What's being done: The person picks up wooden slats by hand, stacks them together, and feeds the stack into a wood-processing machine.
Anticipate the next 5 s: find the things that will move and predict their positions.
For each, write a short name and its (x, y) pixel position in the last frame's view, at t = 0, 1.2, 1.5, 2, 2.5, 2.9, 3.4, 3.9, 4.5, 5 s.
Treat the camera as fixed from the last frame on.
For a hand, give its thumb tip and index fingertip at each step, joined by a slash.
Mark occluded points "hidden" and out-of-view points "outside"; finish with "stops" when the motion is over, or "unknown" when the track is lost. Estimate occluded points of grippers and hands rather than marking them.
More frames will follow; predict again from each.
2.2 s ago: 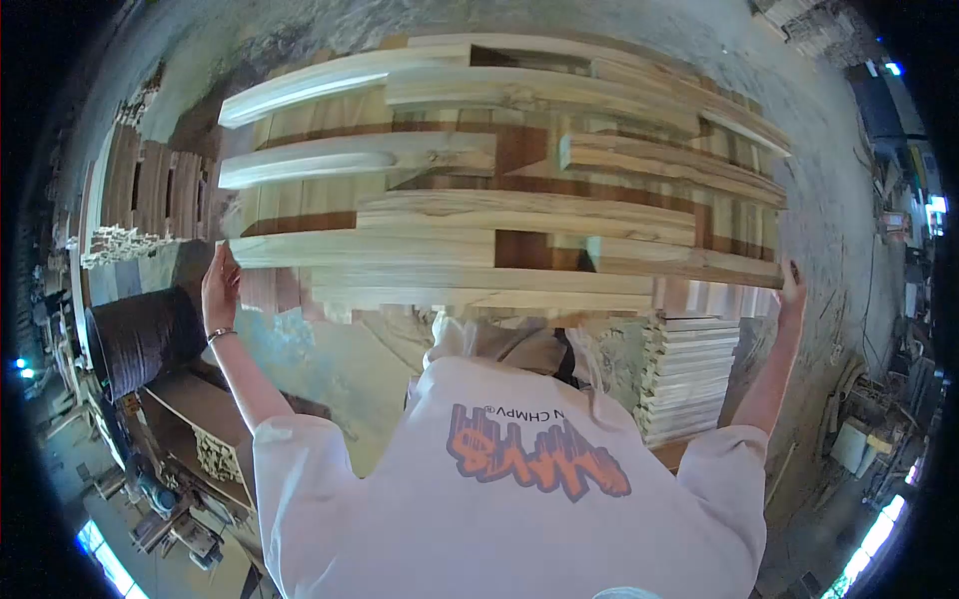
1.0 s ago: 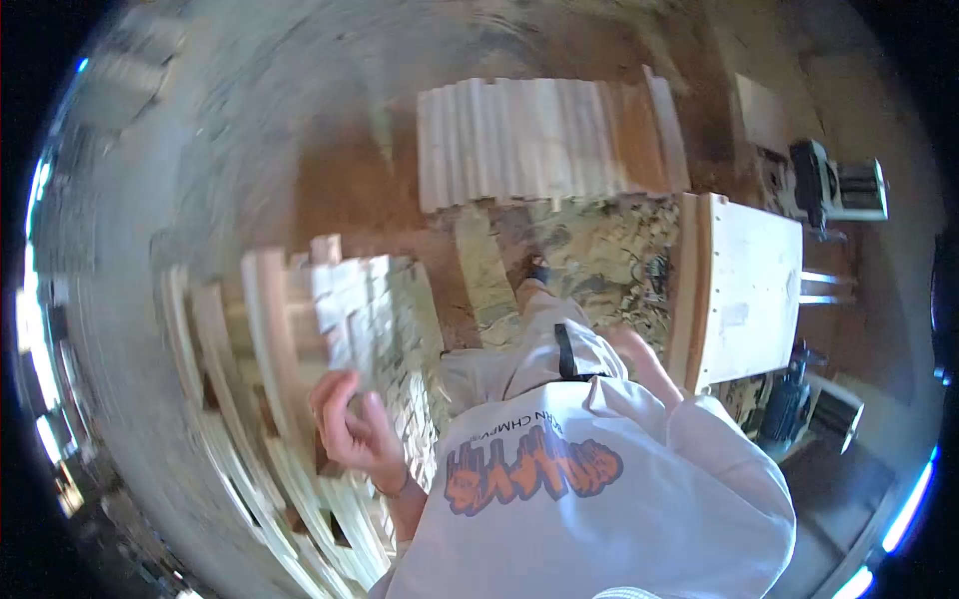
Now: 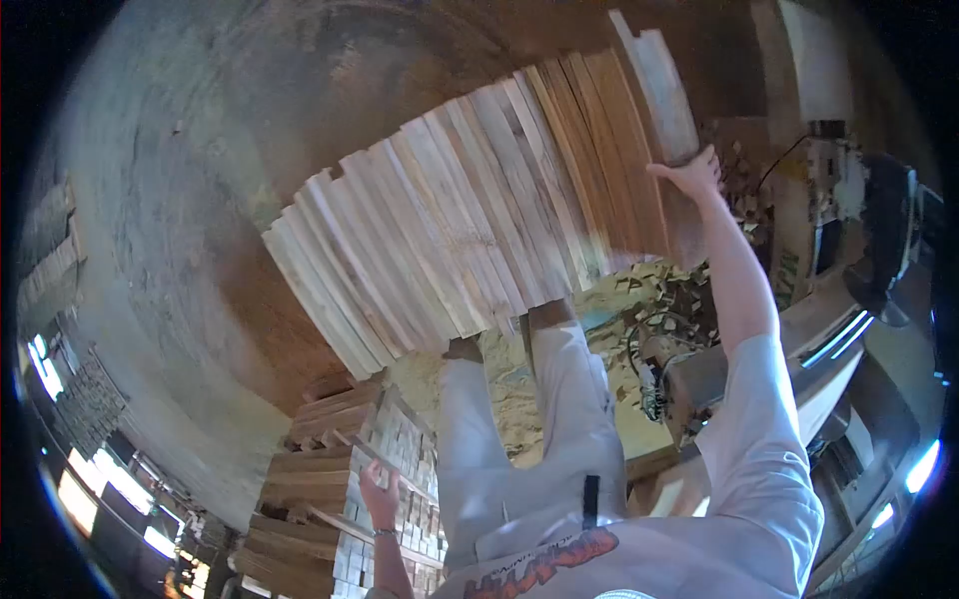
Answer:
bundle of pale wooden slats: (668, 132) (657, 144) (807, 236) (771, 467) (719, 506) (684, 451) (707, 478) stops
bundle of wooden slats with one longer brown slat: hidden (409, 290) (389, 299) (766, 418) (764, 444) (757, 437) (757, 437) (757, 437) (756, 445) (756, 449)
left hand: (397, 471)/(376, 460) (441, 385)/(392, 324) (431, 471)/(364, 371) (648, 598)/(717, 558) (763, 470)/(793, 465) (762, 422)/(764, 400) (739, 435)/(735, 413) (759, 414)/(752, 393) (786, 400)/(776, 380) (770, 411)/(763, 385)
right hand: (656, 170)/(712, 150) (656, 174)/(691, 149) (813, 325)/(813, 239) (741, 506)/(785, 485) (710, 521)/(731, 518) (683, 522)/(677, 512) (686, 523)/(681, 514) (693, 516)/(685, 504) (724, 503)/(718, 490) (714, 509)/(710, 494)

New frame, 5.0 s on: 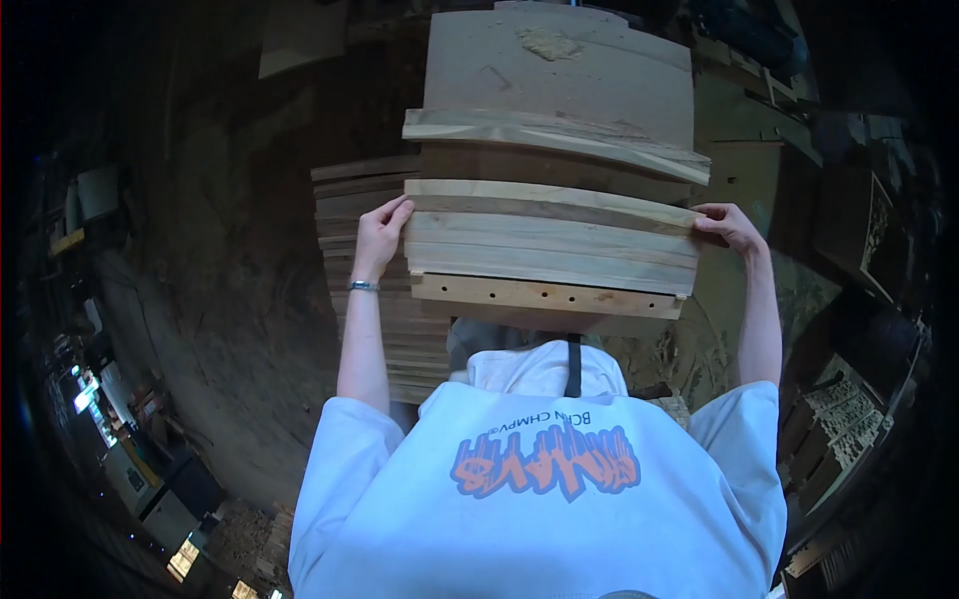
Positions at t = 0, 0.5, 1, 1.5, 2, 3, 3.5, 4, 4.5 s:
bundle of pale wooden slats: (551, 252) (551, 252) (551, 252) (551, 252) (554, 244) (546, 250) (554, 233) (563, 68) outside
bundle of wooden slats with one longer brown slat: (556, 162) (557, 155) (561, 187) (562, 189) (558, 188) (558, 188) (561, 176) (563, 23) outside
sliding saw table with wooden fence: (557, 154) (557, 154) (557, 154) (557, 154) (557, 154) (557, 154) (563, 136) (562, 10) outside
left hand: (408, 205)/(407, 198) (397, 138)/(406, 143) (399, 169)/(409, 165) (401, 162)/(411, 155) (403, 238)/(408, 225) (409, 264)/(410, 253) (578, 173)/(568, 138) (577, 8)/outside outside
right hand: (695, 222)/(688, 213) (700, 166)/(690, 173) (697, 201)/(692, 203) (699, 195)/(691, 192) (691, 264)/(685, 262) (642, 295)/(680, 279) (525, 257)/(547, 231) (534, 78)/(558, 51) outside

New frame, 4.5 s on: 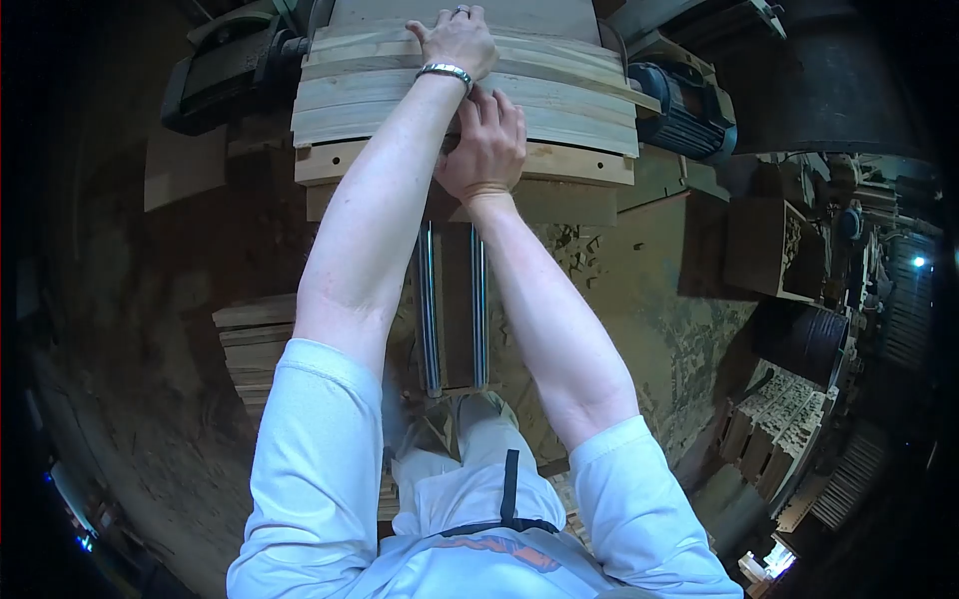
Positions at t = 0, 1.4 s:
right hand: (434, 131)/(460, 93) (426, 124)/(484, 73)

